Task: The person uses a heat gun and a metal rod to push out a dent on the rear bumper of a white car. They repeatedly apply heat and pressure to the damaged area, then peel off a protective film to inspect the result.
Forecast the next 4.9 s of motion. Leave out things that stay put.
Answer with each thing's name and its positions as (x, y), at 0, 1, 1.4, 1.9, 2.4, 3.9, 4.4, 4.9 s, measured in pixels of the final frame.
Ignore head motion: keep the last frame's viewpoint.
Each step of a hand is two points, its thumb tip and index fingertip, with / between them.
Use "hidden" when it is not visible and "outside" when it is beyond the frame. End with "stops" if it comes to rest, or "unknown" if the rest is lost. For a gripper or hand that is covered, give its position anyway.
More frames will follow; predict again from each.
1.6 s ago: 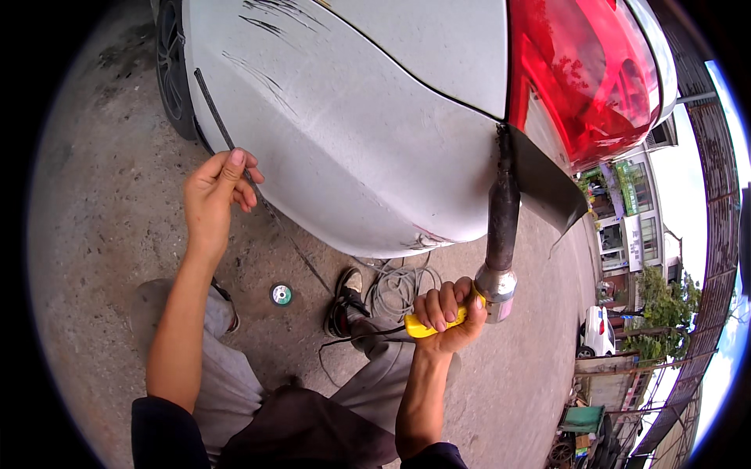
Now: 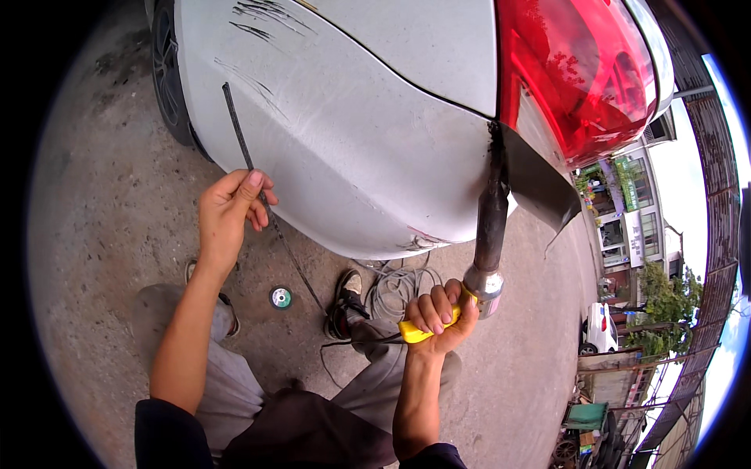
heat gun with yellow handle: (483, 279) (482, 283) (483, 284) (470, 277) (466, 274) (448, 269) (456, 271) (464, 274)
long thin black rod: (266, 206) (269, 209) (273, 210) (273, 209) (279, 211) (278, 217) (281, 221) (276, 213)
left hand: (256, 170)/(269, 187) (260, 170)/(272, 188) (264, 172)/(275, 191) (267, 173)/(280, 190) (272, 174)/(285, 193) (273, 179)/(284, 199) stops

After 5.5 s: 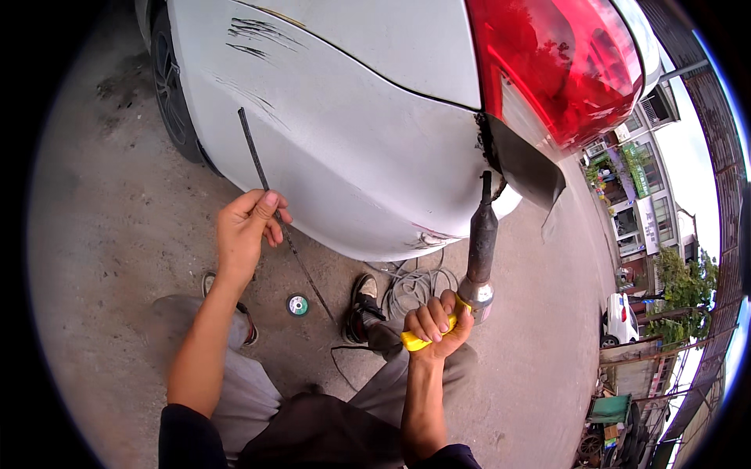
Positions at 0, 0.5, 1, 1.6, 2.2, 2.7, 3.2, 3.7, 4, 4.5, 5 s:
heat gun with yellow handle: (475, 288) (324, 303) (274, 253) (273, 251) (283, 256) (283, 256) hidden hidden hidden hidden hidden
long thin black rod: (279, 218) (143, 274) (103, 256) (88, 262) (164, 392) hidden hidden hidden hidden outside outside
curved gray plastic sheet: (526, 164) (526, 164) (526, 164) (526, 164) (526, 164) (535, 193) (540, 191) (547, 190) stops
left hand: (272, 191)/(283, 207) (102, 205)/(120, 204) (84, 232)/(100, 238) (52, 243)/(63, 239) (123, 364)/(129, 363) (417, 206)/(399, 213) (530, 198)/(502, 232) (526, 205)/(502, 226) (527, 198)/(501, 229) (536, 182)/(510, 223) (540, 172)/(513, 221)
right hand: (469, 310)/(451, 313) (314, 312)/(312, 315) (278, 253)/(276, 260) (275, 260)/(277, 271) (427, 262)/(413, 264) (556, 223)/(529, 198) (548, 221)/(530, 208) (551, 225)/(528, 214) (552, 222)/(531, 212) stops

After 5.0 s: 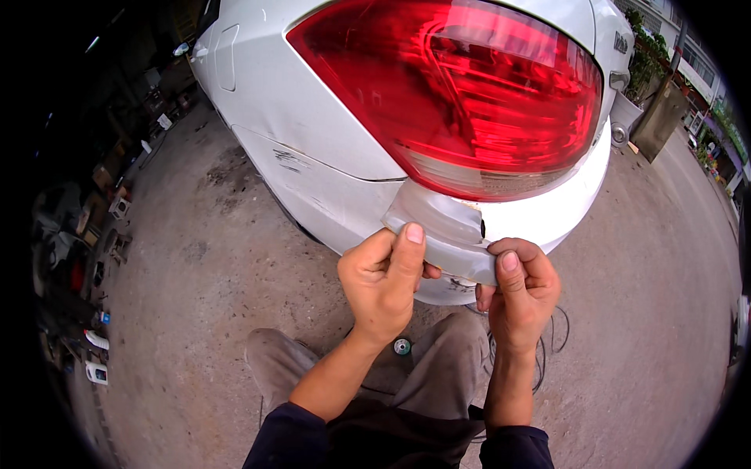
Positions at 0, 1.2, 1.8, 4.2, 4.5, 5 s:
curved gray plastic sheet: (444, 232) (445, 228) (450, 194) (421, 296) (399, 330) (388, 349)
left hand: (413, 223)/(423, 266) (402, 272)/(386, 223) (438, 246)/(422, 223) (391, 234)/(384, 208) (405, 215)/(402, 186) (411, 213)/(411, 186)
right hand: (510, 254)/(491, 250) (471, 267)/(476, 243) (480, 232)/(488, 254) (454, 336)/(447, 325) (437, 356)/(425, 343) (419, 369)/(413, 359)

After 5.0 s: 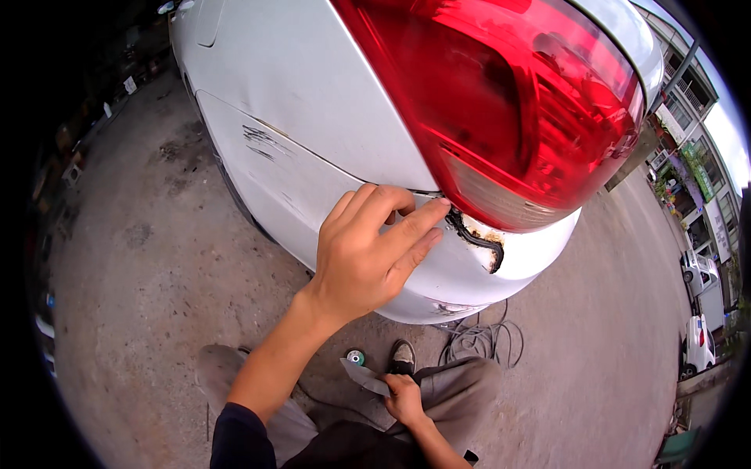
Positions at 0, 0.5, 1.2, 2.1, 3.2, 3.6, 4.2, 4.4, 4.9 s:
curved gray plastic sheet: (365, 378) (295, 334) (174, 306) stops
left hand: (431, 235)/(443, 204) (329, 257)/(327, 231) (418, 173)/(417, 163) (416, 200)/(420, 185) (416, 207)/(425, 190) (412, 217)/(426, 193) (420, 226)/(445, 195) (421, 226)/(445, 193) (446, 207)/(420, 192)
right hand: (386, 390)/(379, 380) (301, 343)/(298, 339) (499, 229)/(513, 235) (483, 196)/(503, 199) (474, 247)/(479, 220) (463, 257)/(469, 217) (460, 254)/(463, 208) (476, 253)/(494, 210) (457, 329)/(455, 345)

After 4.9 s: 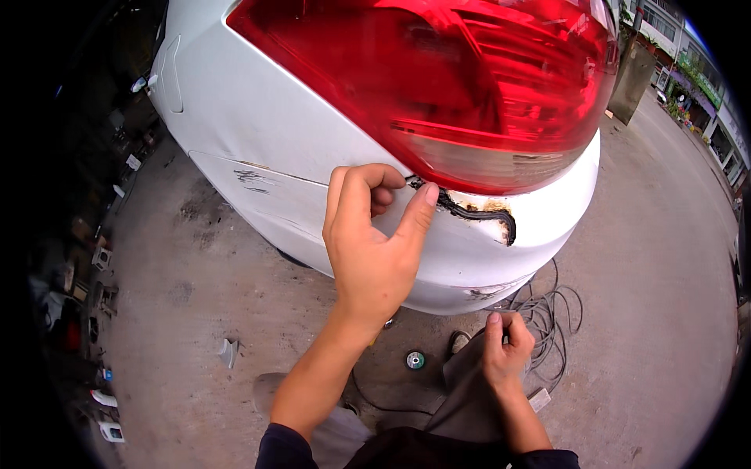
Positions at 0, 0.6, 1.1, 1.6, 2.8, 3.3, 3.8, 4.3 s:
left hand: (431, 192)/(399, 185) (426, 229)/(419, 184) (428, 244)/(416, 191) (434, 227)/(424, 178) (401, 178)/(394, 195) (419, 176)/(404, 192) (425, 217)/(406, 175) (474, 253)/(413, 174)
right hand: (496, 313)/(498, 329) (495, 313)/(507, 332) (463, 258)/(485, 273) (496, 273)/(510, 290) (496, 162)/(493, 233) (507, 180)/(506, 213) (541, 306)/(534, 307) (530, 334)/(528, 333)

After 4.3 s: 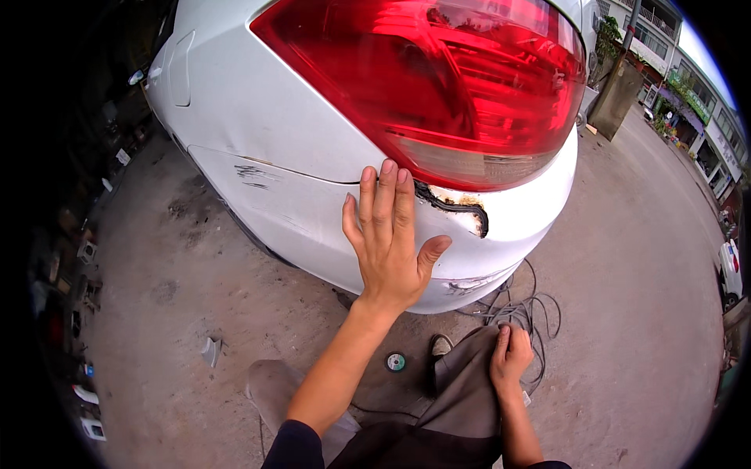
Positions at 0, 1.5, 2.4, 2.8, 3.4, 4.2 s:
left hand: (451, 239)/(399, 170) (421, 182)/(394, 174) (434, 251)/(394, 176) (414, 257)/(367, 181) (294, 270)/(302, 277) (280, 284)/(290, 302)
right hand: (506, 328)/(504, 327) (516, 330)/(514, 331) (524, 332)/(520, 333) (525, 331)/(521, 331) (445, 180)/(469, 215) (450, 179)/(467, 215)

